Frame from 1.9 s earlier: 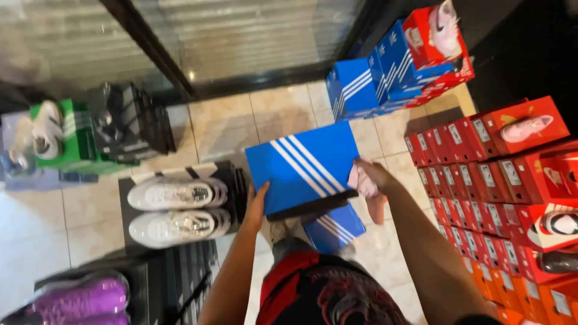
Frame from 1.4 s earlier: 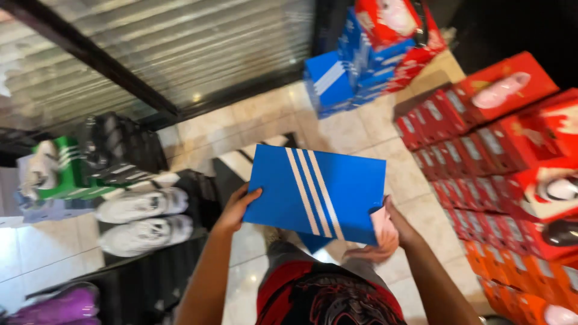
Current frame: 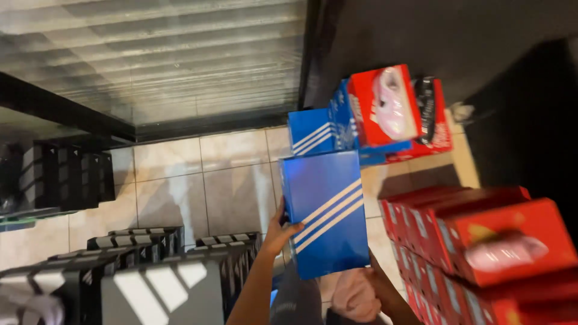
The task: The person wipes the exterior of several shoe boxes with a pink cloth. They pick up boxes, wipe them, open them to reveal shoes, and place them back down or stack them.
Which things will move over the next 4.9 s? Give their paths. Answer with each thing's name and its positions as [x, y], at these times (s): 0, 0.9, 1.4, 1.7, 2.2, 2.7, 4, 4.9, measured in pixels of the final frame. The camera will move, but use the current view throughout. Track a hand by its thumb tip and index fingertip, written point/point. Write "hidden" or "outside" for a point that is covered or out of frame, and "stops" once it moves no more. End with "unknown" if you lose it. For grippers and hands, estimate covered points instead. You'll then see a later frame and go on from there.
blue Adidas shoe box: [325, 213] [318, 136] stops
blue Adidas shoe box: [265, 313] [265, 313] [265, 313] [265, 313] [265, 313] [265, 313] outside outside
pink cloth: [354, 293] [325, 180] [330, 184] [328, 209] [348, 251] [315, 294] outside outside
left hand: [302, 223]/[280, 196] [303, 138]/[294, 137] [296, 161]/[291, 161] [323, 222]/[322, 220] [330, 259]/[326, 251] outside outside outside/[60, 315]
right hand: [369, 268]/[359, 244] [335, 165]/[333, 169] [340, 172]/[334, 175] [335, 197]/[330, 196] [346, 259]/[349, 253] [315, 299]/[324, 308] outside outside

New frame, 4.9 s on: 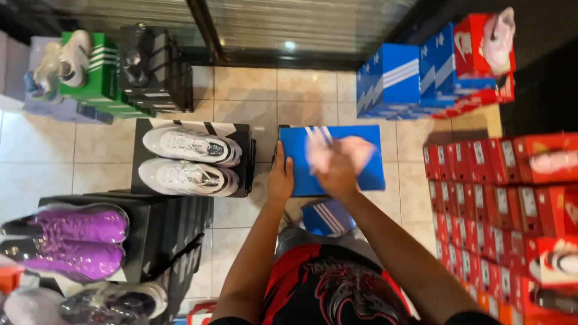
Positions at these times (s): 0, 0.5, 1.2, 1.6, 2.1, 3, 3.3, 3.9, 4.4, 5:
pink cloth: [339, 153] [333, 127] [273, 124] [311, 164] [330, 182] [384, 198] [317, 198] [263, 205] [275, 149] [268, 170]
left hand: [288, 156]/[276, 139] [289, 160]/[279, 144] [289, 163]/[276, 151] [285, 164]/[276, 151] [286, 158]/[273, 145] [290, 155]/[278, 144] [288, 157]/[274, 144] [256, 194]/[261, 197] [270, 140]/[270, 130] [269, 166]/[270, 162]
right hand: [319, 166]/[325, 149] [325, 128]/[318, 121] [265, 129]/[275, 131] [314, 174]/[312, 149] [334, 186]/[328, 175] [385, 194]/[378, 190] [300, 203]/[306, 210] [303, 205]/[307, 195] [337, 171]/[375, 144] [343, 164]/[379, 143]

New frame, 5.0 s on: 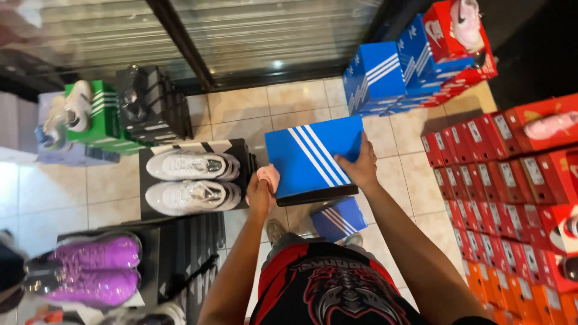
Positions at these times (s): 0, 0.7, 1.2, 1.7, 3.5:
blue Adidas shoe box: [316, 156] [319, 152] [327, 188] [323, 187] [316, 174]
pink cloth: [267, 177] [277, 180] [261, 229] [358, 206] [466, 297]
left hand: [268, 172]/[268, 169] [270, 176]/[271, 173] [248, 218]/[254, 212] [348, 214]/[340, 204] [255, 198]/[267, 201]
right hand: [335, 156]/[366, 132] [360, 147]/[375, 131] [394, 208]/[392, 186] [350, 232]/[343, 215] [456, 251]/[427, 253]

